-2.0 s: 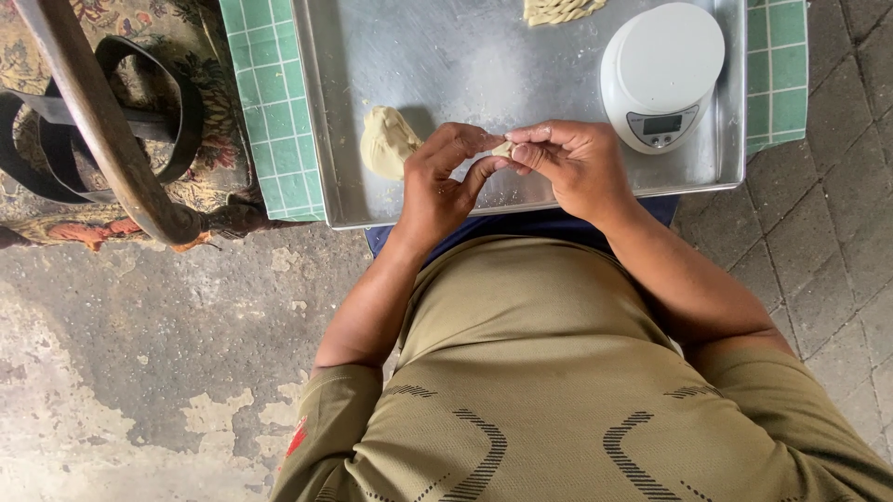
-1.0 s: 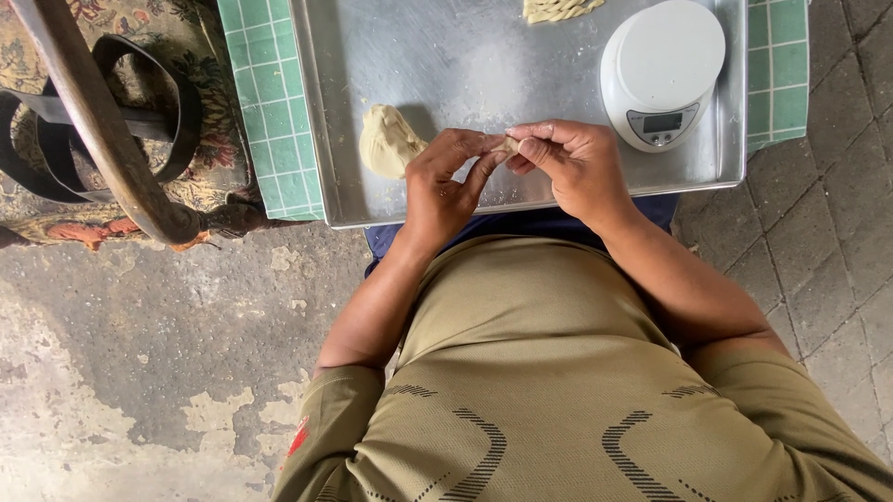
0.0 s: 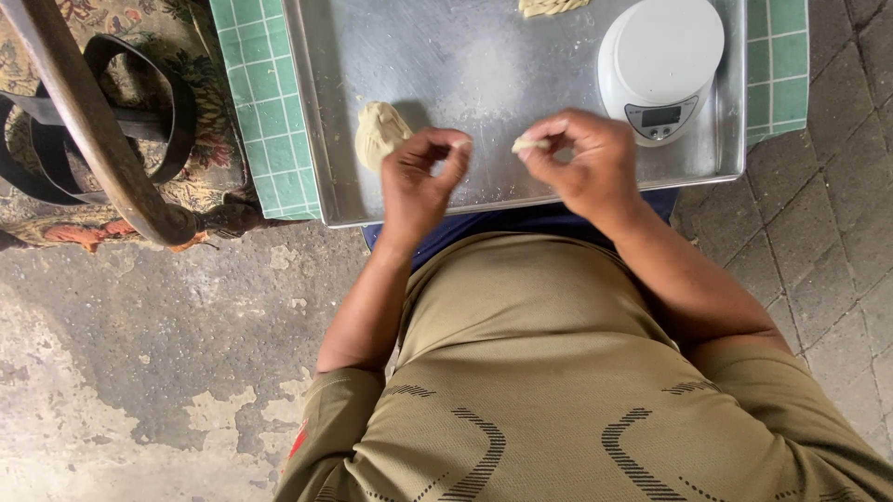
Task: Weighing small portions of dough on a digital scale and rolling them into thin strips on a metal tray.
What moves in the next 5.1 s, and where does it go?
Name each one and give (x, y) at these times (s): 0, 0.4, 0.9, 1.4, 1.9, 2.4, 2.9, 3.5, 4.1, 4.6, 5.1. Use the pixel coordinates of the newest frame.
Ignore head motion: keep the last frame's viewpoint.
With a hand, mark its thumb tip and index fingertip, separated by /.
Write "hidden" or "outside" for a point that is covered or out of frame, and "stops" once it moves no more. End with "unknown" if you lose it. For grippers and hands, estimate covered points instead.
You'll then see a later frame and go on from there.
small piece of dough: (529, 144) (688, 32) (671, 45) (671, 45) (671, 45) (671, 45) (671, 45) (669, 46) (594, 98) (508, 161) (503, 162)
left hand: (468, 147)/(466, 143) (382, 121)/(373, 107) (388, 122)/(383, 116) (393, 126)/(386, 111) (393, 125)/(388, 112) (393, 126)/(388, 111) (396, 128)/(386, 113) (384, 116)/(357, 110) (490, 161)/(477, 121) (524, 166)/(514, 153) (514, 157)/(504, 110)
right hand: (522, 142)/(525, 133) (695, 40)/(689, 27) (716, 28)/(714, 25) (744, 34)/(744, 17) (736, 34)/(742, 18) (735, 36)/(742, 18) (697, 49)/(719, 10) (660, 59)/(678, 45) (595, 94)/(615, 68) (532, 147)/(516, 99) (503, 172)/(501, 141)

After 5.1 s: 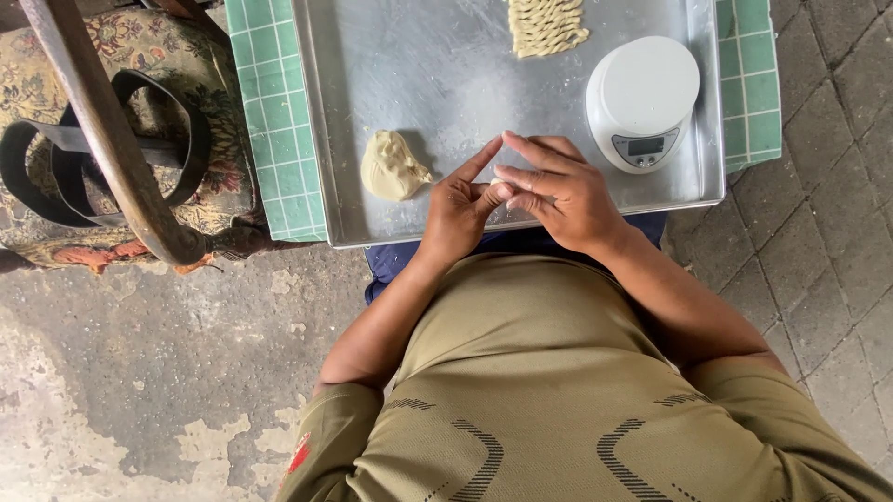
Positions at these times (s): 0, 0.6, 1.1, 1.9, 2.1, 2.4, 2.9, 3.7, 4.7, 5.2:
small piece of dough: (501, 187) (526, 178) (514, 183) (514, 192) (513, 191) (517, 189) (519, 193) (516, 195) (509, 193) (517, 189)
left hand: (511, 183)/(501, 140) (517, 204)/(506, 142) (517, 187)/(520, 174) (526, 192)/(521, 175) (516, 183)/(517, 176) (528, 196)/(516, 161) (520, 187)/(527, 171) (526, 196)/(524, 173) (513, 186)/(517, 174) (529, 199)/(519, 164)
right hand: (500, 196)/(498, 168) (527, 178)/(516, 174) (517, 186)/(500, 180) (525, 180)/(506, 145) (514, 188)/(499, 175) (520, 183)/(507, 194) (525, 177)/(504, 202) (519, 177)/(507, 210) (516, 187)/(514, 205) (518, 181)/(516, 203)

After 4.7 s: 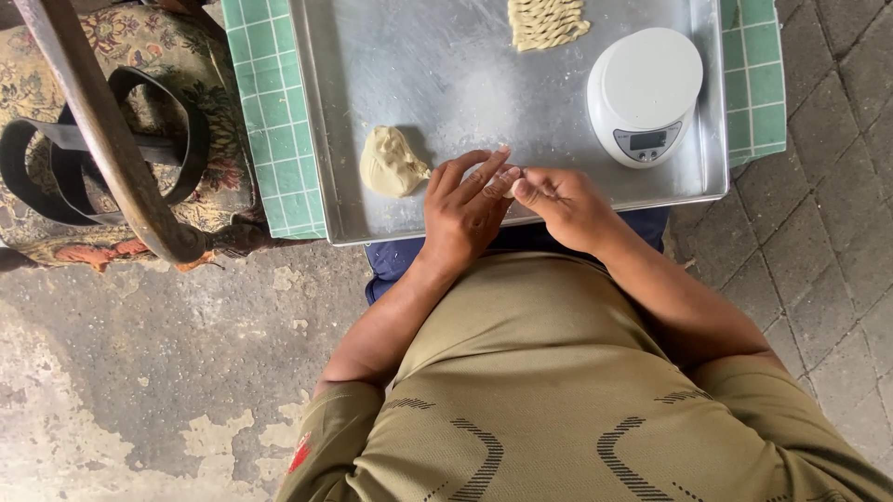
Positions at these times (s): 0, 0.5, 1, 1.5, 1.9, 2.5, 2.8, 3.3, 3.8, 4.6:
small piece of dough: (509, 190) (518, 185) (512, 193) hidden hidden hidden hidden (524, 141) hidden hidden
left hand: (513, 182)/(518, 170) (530, 196)/(519, 160) (515, 186)/(520, 171) (518, 190)/(523, 168) (520, 192)/(519, 168) (519, 192)/(517, 176) (519, 191)/(523, 175) (493, 174)/(493, 142) (437, 172)/(417, 127) (453, 178)/(421, 130)
right hand: (516, 183)/(515, 202) (518, 177)/(517, 200) (504, 187)/(510, 199) (521, 181)/(512, 198) (508, 188)/(506, 197) (509, 189)/(502, 195) (514, 189)/(500, 194) (521, 146)/(509, 130) (422, 98)/(429, 37) (410, 103)/(415, 38)

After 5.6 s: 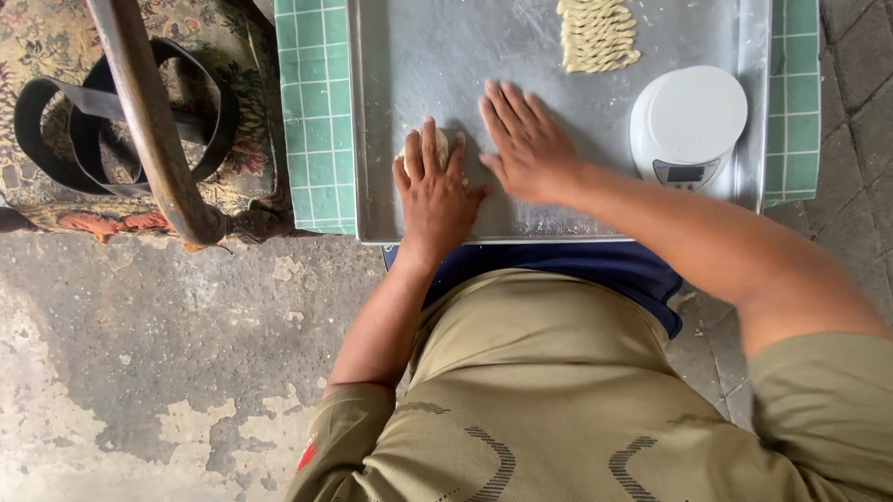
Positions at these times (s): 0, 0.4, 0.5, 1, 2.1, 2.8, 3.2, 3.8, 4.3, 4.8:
small piece of dough: hidden hidden (500, 113) hidden (524, 130) (525, 137) (527, 145) stops
left hand: (488, 192)/(459, 139) (484, 193)/(460, 133) (482, 190)/(455, 124) (507, 155)/(513, 101) (506, 186)/(511, 139) (525, 192)/(517, 145) (523, 199)/(517, 152) (518, 206)/(509, 158) (529, 200)/(517, 155) (528, 198)/(515, 150)
right hand: (479, 156)/(481, 100) (451, 91)/(454, 44) (474, 43)/(463, 19) (523, 148)/(509, 100) (542, 173)/(538, 129) (545, 193)/(530, 143) (538, 189)/(537, 144) (547, 190)/(545, 149) (548, 198)/(530, 150) (541, 187)/(534, 143)

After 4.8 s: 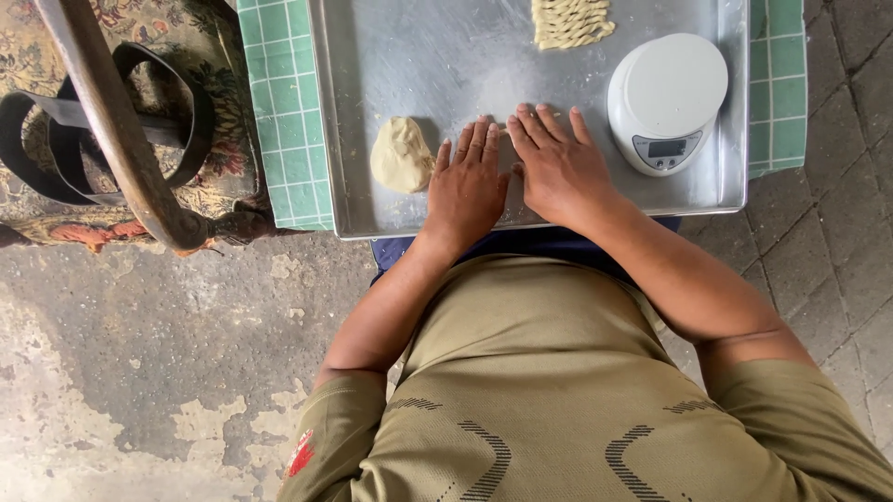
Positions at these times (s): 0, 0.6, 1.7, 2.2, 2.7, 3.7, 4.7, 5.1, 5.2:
small piece of dough: (504, 128) (508, 129) (519, 147) (515, 151) (515, 154) (519, 167) stops
left hand: (508, 178)/(493, 129) (510, 184)/(493, 132) (475, 166)/(475, 155) (510, 173)/(509, 149) (502, 169)/(512, 138) (505, 172)/(503, 167) (506, 166)/(503, 165) stops
right hand: (520, 166)/(511, 121) (524, 169)/(524, 124) (563, 145)/(564, 137) (540, 163)/(536, 158) (523, 170)/(525, 162) (527, 184)/(533, 169) (532, 161)/(542, 160) stops

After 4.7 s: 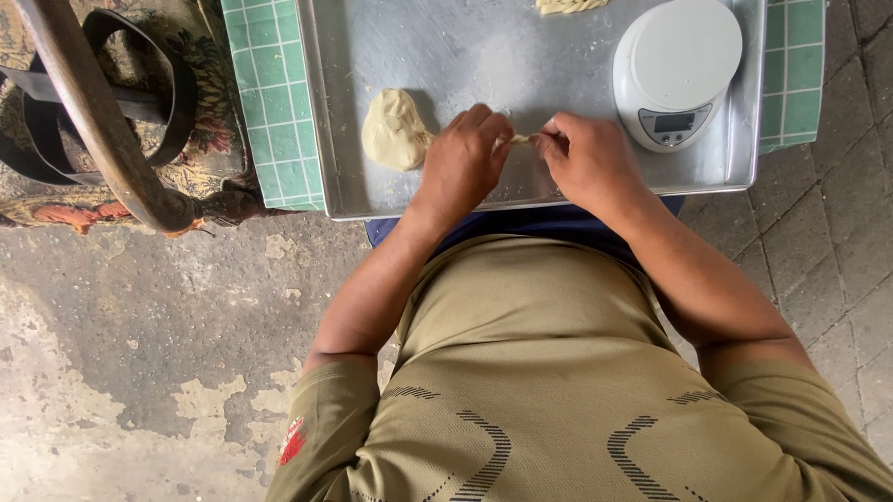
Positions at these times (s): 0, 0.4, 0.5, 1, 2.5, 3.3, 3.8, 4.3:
small piece of dough: (520, 139) (523, 140) (520, 141) (516, 146) (522, 154) stops
left hand: (507, 145)/(503, 144) (510, 148)/(502, 148) (513, 146)/(502, 150) (507, 150)/(503, 144) (503, 167)/(494, 163) (505, 165)/(498, 164) (501, 167)/(496, 167) (500, 178)/(499, 168)
right hand: (534, 139)/(544, 139) (539, 134)/(546, 135) (538, 136)/(544, 138) (536, 139)/(545, 143) (547, 141)/(549, 149) (550, 158)/(545, 148) (551, 154)/(549, 145) (546, 162)/(544, 147)

